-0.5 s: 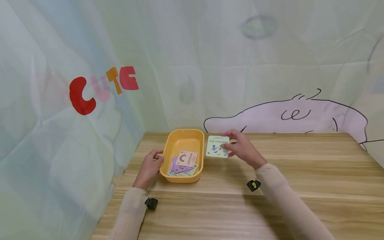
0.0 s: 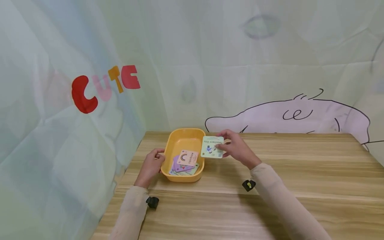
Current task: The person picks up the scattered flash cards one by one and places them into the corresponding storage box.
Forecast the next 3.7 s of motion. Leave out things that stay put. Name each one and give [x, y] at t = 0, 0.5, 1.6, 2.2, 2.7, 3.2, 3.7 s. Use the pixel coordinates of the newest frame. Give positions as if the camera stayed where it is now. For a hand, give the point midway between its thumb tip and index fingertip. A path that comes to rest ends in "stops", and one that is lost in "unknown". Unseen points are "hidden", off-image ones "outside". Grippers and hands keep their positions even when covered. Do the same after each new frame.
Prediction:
light green flash card: [212, 147] [206, 149] [192, 153] [188, 154] [188, 154] [185, 157] [183, 159]
right hand: [208, 141] [202, 143] [189, 148] [185, 148] stops

